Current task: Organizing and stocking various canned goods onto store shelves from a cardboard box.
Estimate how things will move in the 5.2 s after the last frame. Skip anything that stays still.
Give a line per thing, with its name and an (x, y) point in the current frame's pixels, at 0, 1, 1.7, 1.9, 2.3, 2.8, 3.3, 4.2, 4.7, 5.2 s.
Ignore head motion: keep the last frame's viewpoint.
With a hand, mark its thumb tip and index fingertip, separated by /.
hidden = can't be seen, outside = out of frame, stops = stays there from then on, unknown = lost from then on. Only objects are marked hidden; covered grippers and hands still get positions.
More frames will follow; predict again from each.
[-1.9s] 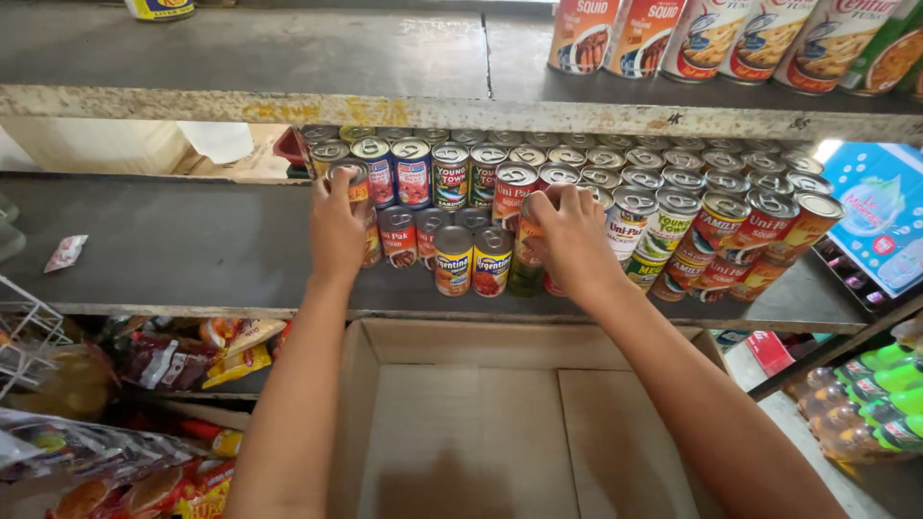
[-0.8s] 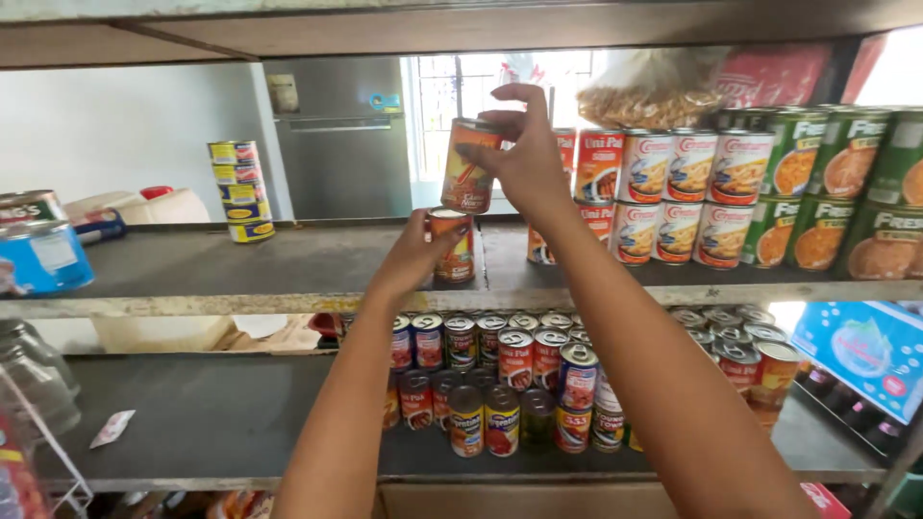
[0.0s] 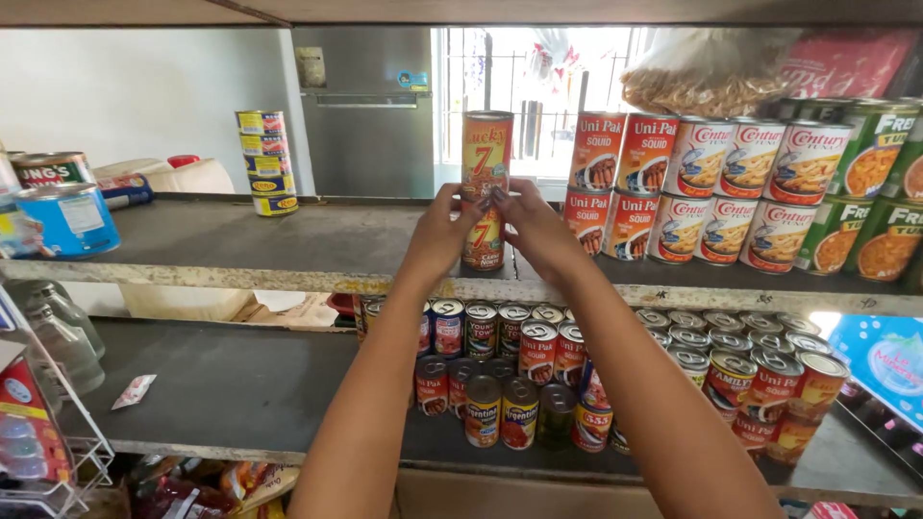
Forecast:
orange Lucky 7 can: (483, 235) (470, 240) (331, 224) (330, 238) stops
orange Lucky 7 can: (486, 153) (469, 156) (319, 147) (319, 162) stops
red Uni-Pak squid can: (431, 385) (431, 385) (431, 385) (431, 385) (431, 385) (431, 389) (416, 405) (477, 217) (492, 241) (498, 246)
red Uni-Pak squid can: (461, 383) (461, 383) (461, 383) (461, 383) (462, 388) (462, 392) hidden hidden (543, 212) (503, 161)
left hand: (480, 207)/(465, 188) (479, 202)/(463, 196) (343, 190)/(321, 189) (330, 198)/(286, 174) (395, 394)/(394, 364) (430, 414)/(428, 386) (431, 422)/(410, 397) (477, 197)/(441, 152) (506, 219)/(491, 193) (493, 215)/(486, 201)
right hand: (502, 195)/(495, 187) (501, 194)/(495, 198) (390, 247)/(362, 201) (428, 255)/(409, 228) (461, 399)/(450, 376) (471, 400)/(479, 389) (455, 384)/(456, 369) (435, 401)/(427, 372) (553, 181)/(578, 132) (493, 159)/(518, 120)

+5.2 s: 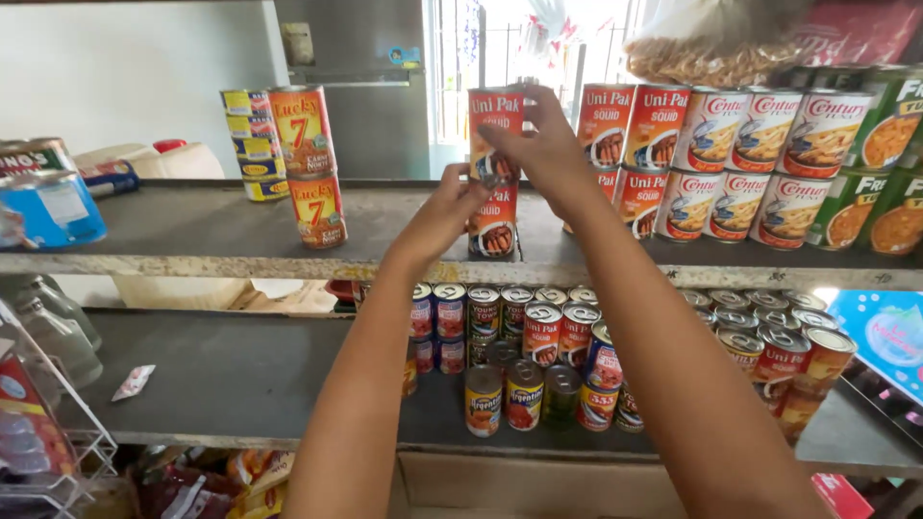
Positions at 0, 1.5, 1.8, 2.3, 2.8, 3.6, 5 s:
red Uni-Pak squid can: (493, 222) (491, 223) (491, 223) (490, 224) (491, 223) (545, 213) (543, 231)
red Uni-Pak squid can: (496, 134) (493, 136) (493, 136) (492, 138) (491, 135) (551, 130) hidden
left hand: (488, 191)/(480, 177) (479, 184)/(480, 175) (473, 180)/(474, 169) (474, 180)/(476, 172) (484, 185)/(479, 174) (544, 180)/(536, 178) (562, 337)/(557, 316)
right hand: (485, 132)/(510, 90) (508, 177)/(501, 171) (509, 184)/(502, 171) (509, 184)/(500, 173) (491, 219)/(504, 195) (541, 216)/(570, 203) (740, 318)/(747, 305)

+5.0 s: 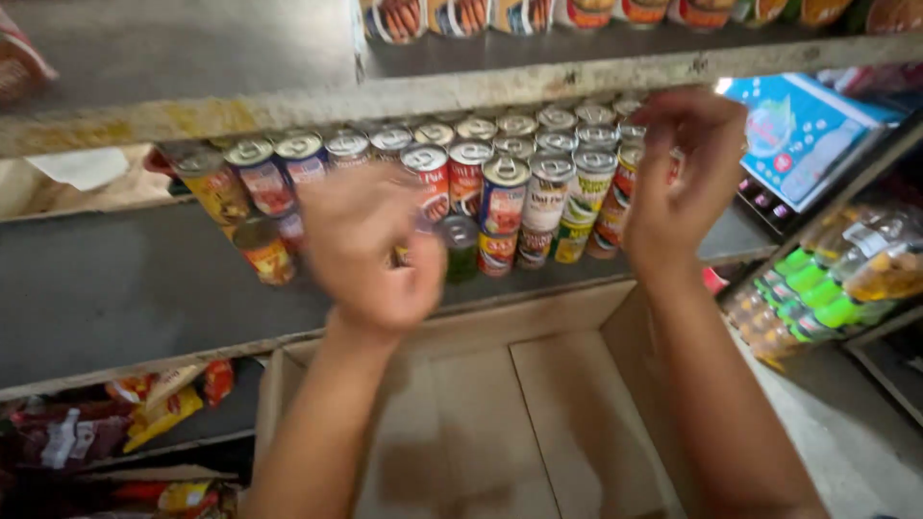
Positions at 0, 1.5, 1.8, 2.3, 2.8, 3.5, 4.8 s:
red Uni-Pak squid can: (427, 180) (427, 180) (427, 180) (427, 180) (427, 180) (422, 182) (296, 34)
red Uni-Pak squid can: (467, 177) (467, 177) (467, 177) (467, 177) (470, 184) (474, 194) outside
blue and pink labeled can: (502, 196) (347, 270) (275, 277) (212, 307) (216, 305) (223, 303) hidden
white Uni-Pak mackerel can: (548, 192) (537, 196) (527, 181) (278, 289) (294, 293) stops
left hand: (416, 187)/(399, 156) (364, 276)/(300, 239) (299, 284)/(211, 255) (239, 313)/(174, 290) (285, 275)/(228, 237) (431, 207)/(417, 188) outside
right hand: (646, 125)/(656, 106) (525, 197)/(553, 170) (522, 184)/(548, 142) (266, 308)/(253, 258) (412, 184)/(408, 144) (468, 220)/(483, 194) outside

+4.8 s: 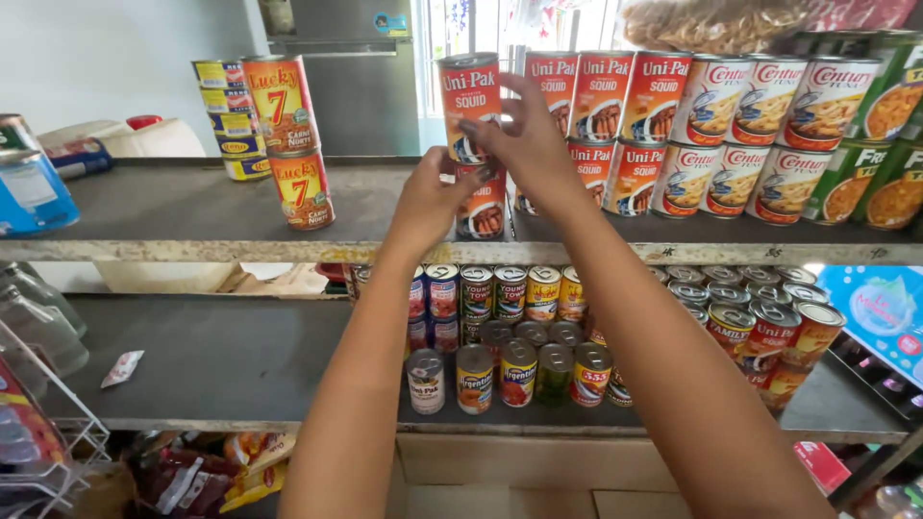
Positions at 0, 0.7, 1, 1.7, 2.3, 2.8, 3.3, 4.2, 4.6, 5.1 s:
red Uni-Pak squid can: (482, 202) (483, 201) (483, 201) (486, 202) (481, 193) (491, 177) (495, 175) (503, 198) stops
red Uni-Pak squid can: (472, 108) (484, 103) (483, 103) (485, 102) (481, 102) (491, 94) (497, 93) hidden hidden hidden
left hand: (481, 175)/(469, 164) (481, 161)/(469, 147) (480, 160)/(468, 150) (483, 161)/(477, 156) (480, 157)/(475, 162) (495, 141)/(484, 143) (498, 142)/(486, 139) unknown
right hand: (478, 123)/(502, 77) (485, 128)/(488, 112) (485, 125)/(485, 115) (493, 139)/(488, 132) (487, 212)/(516, 187) (500, 203)/(505, 198) (502, 202)/(506, 196) (639, 204)/(635, 196) (650, 307)/(649, 278) (540, 319)/(536, 279)

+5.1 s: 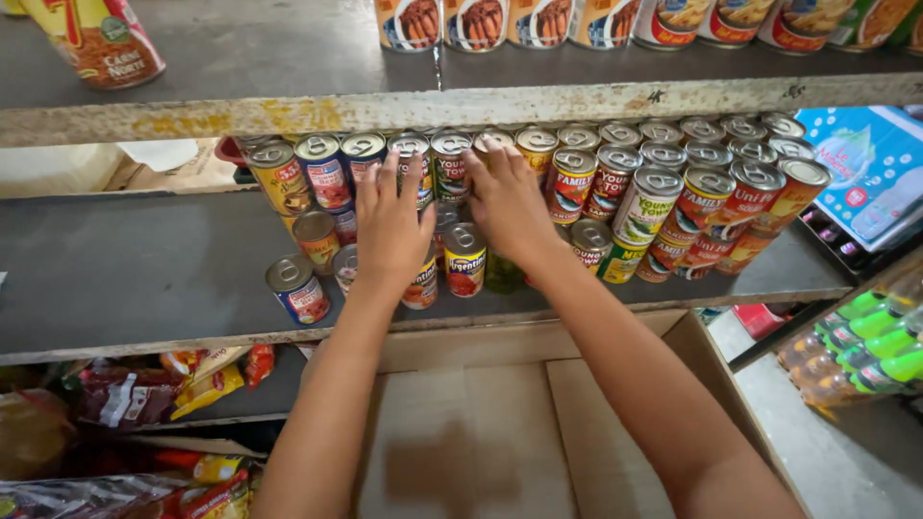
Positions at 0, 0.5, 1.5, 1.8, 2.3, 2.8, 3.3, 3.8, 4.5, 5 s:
yellow Argentina can with orange picture: (421, 280) (421, 280) (422, 287) (422, 289) (420, 292) (416, 295) (303, 354) outside outside outside
yellow Argentina corned beef can: (463, 259) (463, 259) (425, 223) (419, 227) (425, 224) (425, 225) (349, 161) outside outside outside
left hand: (433, 209)/(418, 158) (450, 272)/(438, 215) (434, 279)/(418, 237) (431, 275)/(421, 239) (436, 272)/(420, 241) (424, 271)/(417, 245) (363, 248)/(355, 198) outside outside outside
right hand: (481, 196)/(473, 146) (512, 275)/(510, 233) (428, 225)/(435, 167) (417, 234)/(420, 179) (428, 257)/(440, 201) (443, 274)/(434, 246) (412, 251)/(396, 196) outside outside outside

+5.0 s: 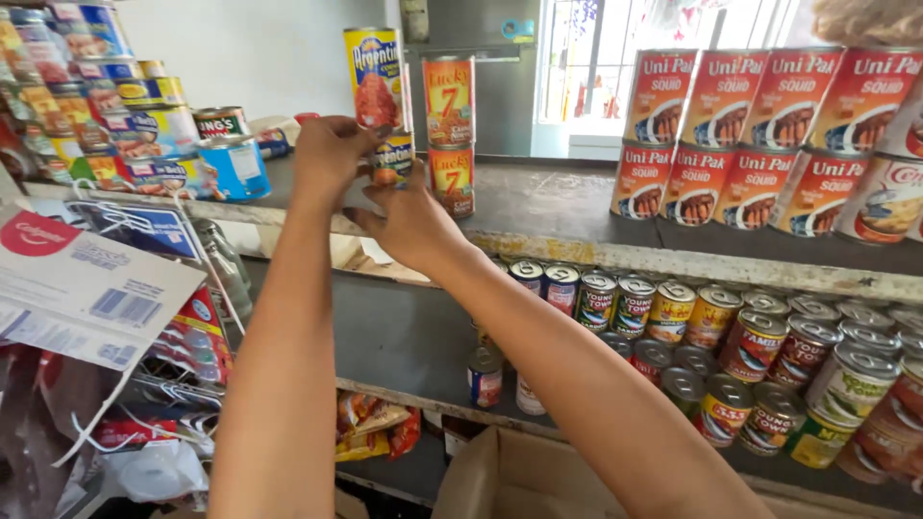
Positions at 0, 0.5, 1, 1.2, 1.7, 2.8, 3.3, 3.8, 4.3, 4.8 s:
blue and pink labeled can: (485, 378) (485, 378) (485, 378) (485, 378) (485, 378) (508, 378) (537, 398) (535, 399) (540, 403) (541, 380)
white Uni-Pak mackerel can: (529, 396) (529, 396) (529, 396) (529, 396) (529, 396) (562, 350) (543, 344) (542, 345) (543, 348) (542, 315)
yellow Argentina can with orange picture: (391, 161) (385, 164) (389, 168) (389, 165) (393, 168) hidden hidden hidden (410, 206) (410, 206)
left hand: (381, 130)/(377, 139) (384, 132)/(375, 131) (391, 135)/(376, 141) (387, 135)/(380, 139) (389, 136)/(385, 140) (516, 385)/(496, 352) (539, 393)/(524, 359) (530, 386)/(523, 358) (530, 388)/(523, 361) (526, 360)/(517, 325)
right hand: (353, 217)/(366, 186) (355, 224)/(364, 189) (354, 222)/(363, 192) (356, 218)/(368, 196) (375, 213)/(372, 189) (548, 383)/(564, 352) (540, 374)/(547, 340) (537, 374)/(546, 338) (550, 392)/(549, 362) (560, 365)/(559, 321)

